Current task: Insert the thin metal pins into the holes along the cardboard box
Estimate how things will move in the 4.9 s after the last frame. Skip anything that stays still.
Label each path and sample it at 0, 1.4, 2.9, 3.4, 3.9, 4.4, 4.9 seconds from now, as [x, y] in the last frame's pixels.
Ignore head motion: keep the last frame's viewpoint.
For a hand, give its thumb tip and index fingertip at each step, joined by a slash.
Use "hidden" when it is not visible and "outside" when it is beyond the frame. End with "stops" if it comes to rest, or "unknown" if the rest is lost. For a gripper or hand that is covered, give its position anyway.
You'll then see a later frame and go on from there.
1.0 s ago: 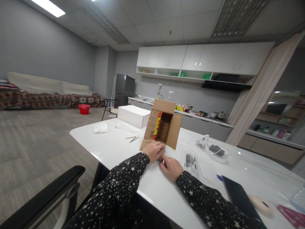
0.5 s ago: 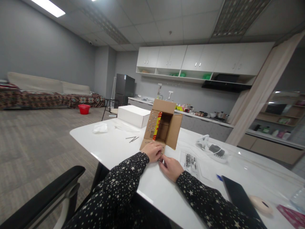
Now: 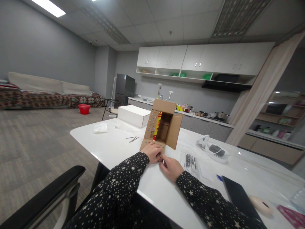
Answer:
left hand: [159, 156]/[159, 156] [160, 152]/[163, 152] [156, 147]/[157, 146] [150, 141]/[150, 141] [146, 140]/[148, 139] [155, 154]/[156, 153] [156, 156]/[155, 155]

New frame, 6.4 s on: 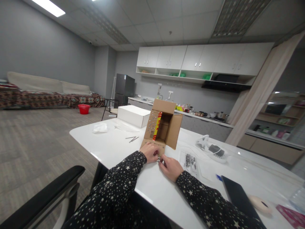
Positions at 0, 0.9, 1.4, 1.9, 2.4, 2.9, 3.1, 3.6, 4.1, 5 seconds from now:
left hand: [157, 156]/[158, 156] [153, 139]/[154, 137] [153, 141]/[154, 139] [153, 141]/[153, 142] [151, 137]/[150, 138] [150, 139]/[149, 139] [149, 140]/[148, 140] [149, 141]/[149, 142] stops

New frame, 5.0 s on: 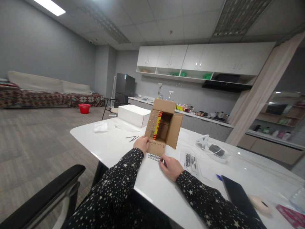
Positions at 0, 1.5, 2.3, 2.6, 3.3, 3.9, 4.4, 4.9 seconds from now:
left hand: [148, 142]/[148, 143] [155, 157]/[155, 157] [155, 157]/[156, 157] [156, 158]/[156, 157] [155, 157]/[156, 156] [156, 158]/[157, 156] [156, 158]/[157, 156] [154, 154]/[157, 153]

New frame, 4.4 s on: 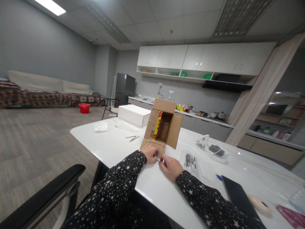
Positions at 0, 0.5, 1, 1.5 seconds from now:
thin metal pin: [158, 158] [158, 155] [159, 151] [158, 146]
left hand: [156, 158]/[158, 156] [154, 154]/[157, 153] [155, 152]/[157, 151] [156, 148]/[157, 147]

